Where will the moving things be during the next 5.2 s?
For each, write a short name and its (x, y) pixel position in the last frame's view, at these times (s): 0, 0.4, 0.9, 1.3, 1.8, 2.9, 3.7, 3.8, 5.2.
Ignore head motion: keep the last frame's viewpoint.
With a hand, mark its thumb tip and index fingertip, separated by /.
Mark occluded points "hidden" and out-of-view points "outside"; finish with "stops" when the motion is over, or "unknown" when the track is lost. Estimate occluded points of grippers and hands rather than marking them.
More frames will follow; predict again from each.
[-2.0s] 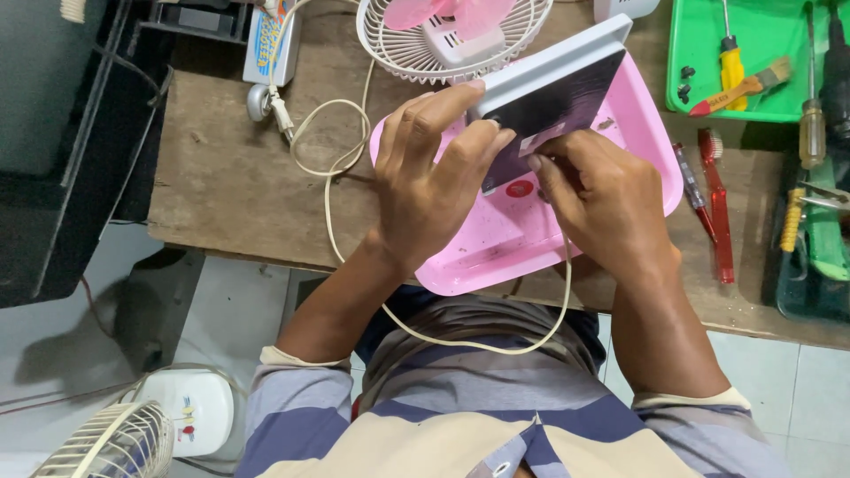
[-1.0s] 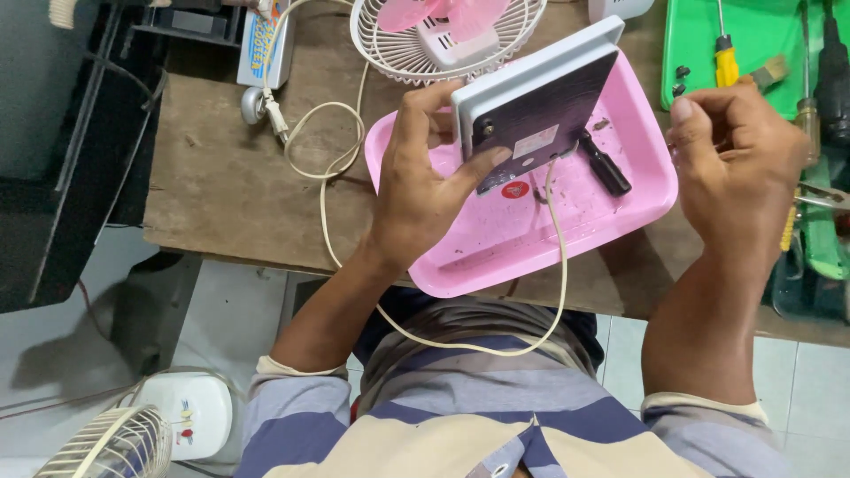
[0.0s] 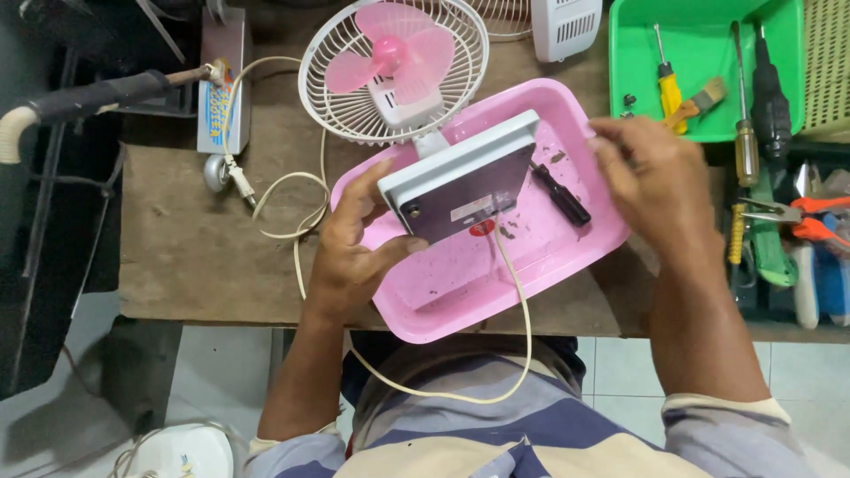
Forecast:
small black rubber foot: (630, 100) (605, 140) (569, 200) (535, 257) (479, 288) (468, 298) (439, 286) (438, 286) (455, 288)
wooden paintbrush with red tip: (685, 110) (685, 110) (685, 110) (685, 110) (685, 110) (685, 110) (685, 110) (685, 110) (700, 127)
left hand: (424, 242)/(388, 162) (359, 224)/(356, 202) (354, 248)/(348, 241) (489, 317)/(474, 301) (472, 300)/(474, 286) (464, 315)/(473, 288) (440, 299)/(442, 274) (440, 300)/(442, 274) (448, 297)/(451, 280)
right hand: (602, 149)/(595, 125) (637, 92)/(645, 97) (651, 74)/(647, 66) (543, 256)/(533, 247) (496, 281)/(493, 271) (500, 289)/(499, 275) (484, 282)/(484, 287) (491, 280)/(490, 280) (705, 125)/(707, 108)

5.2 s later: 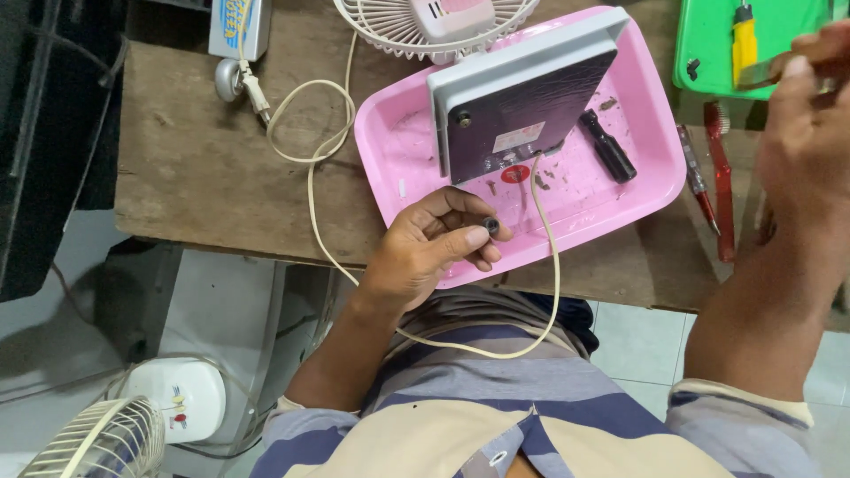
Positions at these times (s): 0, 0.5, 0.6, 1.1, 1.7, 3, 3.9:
small black rubber foot: (490, 226) (499, 229) (501, 229) (511, 233) (500, 231) (498, 233) (507, 254)
wooden paintbrush with red tip: (797, 64) (672, 199) (629, 184) (675, 183) (698, 213) (686, 220) (767, 44)
left hand: (483, 233)/(487, 216) (506, 245)/(492, 203) (507, 249)/(489, 199) (506, 249)/(484, 201) (488, 239)/(490, 202) (489, 237)/(503, 226) (502, 258)/(507, 248)
right hand: (806, 60)/(812, 39) (693, 189)/(708, 163) (632, 180)/(654, 154) (682, 177)/(709, 154) (706, 209)/(735, 185) (687, 227)/(718, 195) (775, 56)/(740, 22)

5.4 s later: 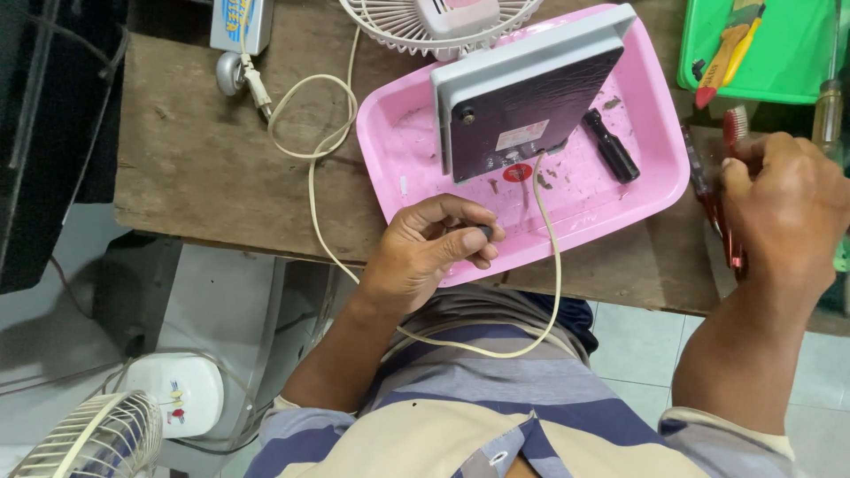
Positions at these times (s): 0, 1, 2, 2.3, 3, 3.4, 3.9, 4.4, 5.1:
red toothbrush: (734, 193) (564, 256) (564, 252) (559, 242) (556, 245) (556, 246) (555, 252) (563, 230) (563, 256)
left hand: (481, 240)/(489, 220) (486, 237)/(489, 226) (486, 228)/(492, 222) (487, 225)/(489, 215) (487, 230)/(483, 217) (491, 234)/(488, 221) (484, 218)/(493, 213) (494, 234)/(495, 216) (494, 239)/(501, 226)
right hand: (740, 165)/(744, 156) (555, 261)/(535, 248) (550, 259)/(537, 240) (549, 244)/(539, 229) (546, 249)/(539, 233) (551, 246)/(540, 227) (546, 256)/(524, 213) (571, 235)/(551, 191) (553, 258)/(529, 219)

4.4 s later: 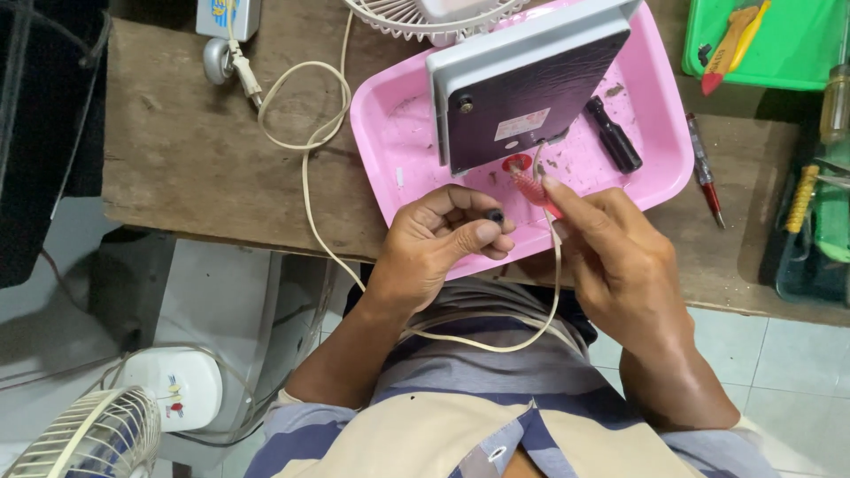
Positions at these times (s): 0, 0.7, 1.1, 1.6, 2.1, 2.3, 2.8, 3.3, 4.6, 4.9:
red toothbrush: (568, 226) (567, 252) (562, 251) (565, 237) (574, 231) (560, 251) (567, 257) (579, 235) (563, 244) (550, 248)
left hand: (495, 228)/(496, 209) (494, 233)/(501, 219) (495, 236)/(500, 226) (492, 233)/(499, 224) (493, 235)/(497, 219) (496, 236)/(497, 221) (495, 238)/(493, 220) (499, 239)/(486, 215) (501, 233)/(490, 202) (494, 231)/(481, 205)
right hand: (574, 228)/(553, 183) (555, 252)/(530, 212) (547, 254)/(522, 215) (566, 239)/(542, 196) (572, 234)/(555, 191) (545, 252)/(523, 214) (549, 255)/(530, 221) (567, 238)/(565, 199) (552, 241)/(543, 202) (539, 249)/(524, 213)

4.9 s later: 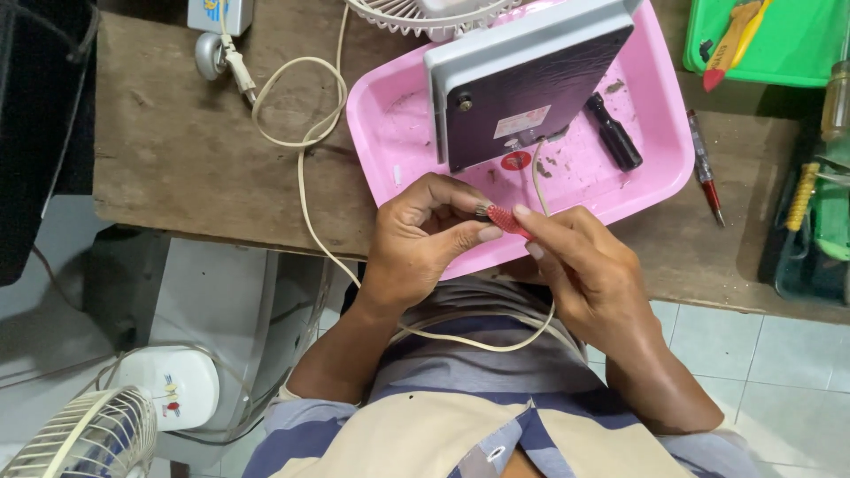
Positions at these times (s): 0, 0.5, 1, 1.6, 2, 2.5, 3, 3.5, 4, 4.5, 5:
small black rubber foot: (482, 212) (489, 209) (493, 211) (487, 211) (483, 213) (495, 225) stops
red toothbrush: (549, 247) (551, 246) (552, 253) (547, 249) (561, 255) (577, 245) (592, 252) (600, 241) (542, 270) (550, 259) (560, 262)
left hand: (492, 230)/(479, 204) (483, 222)/(465, 186) (489, 226)/(467, 188) (490, 225)/(462, 192) (483, 223)/(462, 190) (496, 236)/(491, 213) (499, 240)/(491, 215) (505, 240)/(497, 214) (507, 239)/(493, 218) (501, 235)/(484, 191) (497, 238)/(481, 196)
right hand: (538, 248)/(522, 211) (539, 242)/(525, 205) (541, 250)/(535, 214) (535, 247)/(522, 208) (551, 259)/(534, 225) (581, 245)/(543, 218) (583, 257)/(538, 221) (587, 241)/(576, 201) (539, 262)/(530, 221) (535, 248)/(531, 211) (549, 259)/(538, 218)

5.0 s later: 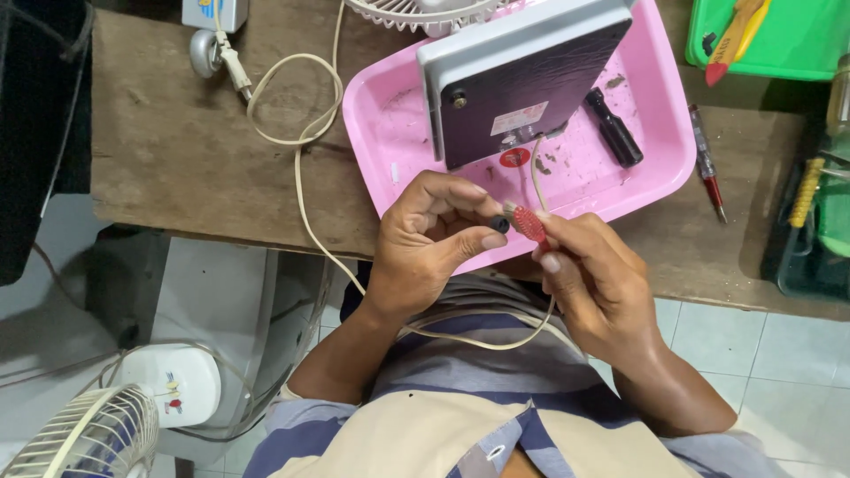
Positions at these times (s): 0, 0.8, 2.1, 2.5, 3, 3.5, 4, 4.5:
red toothbrush: (560, 260) (588, 239) (546, 259) (546, 252) (546, 258) (554, 259) (553, 257) (559, 237)
left hand: (497, 236)/(480, 193) (498, 234)/(486, 189) (502, 230)/(475, 179) (495, 224)/(461, 171) (504, 231)/(471, 170) (494, 226)/(472, 172) (492, 226)/(475, 174) (484, 215)/(477, 180)
right hand: (549, 257)/(538, 216) (576, 229)/(573, 187) (533, 252)/(530, 208) (538, 244)/(534, 204) (537, 255)/(530, 212) (545, 253)/(541, 211) (544, 248)/(534, 207) (544, 233)/(538, 193)

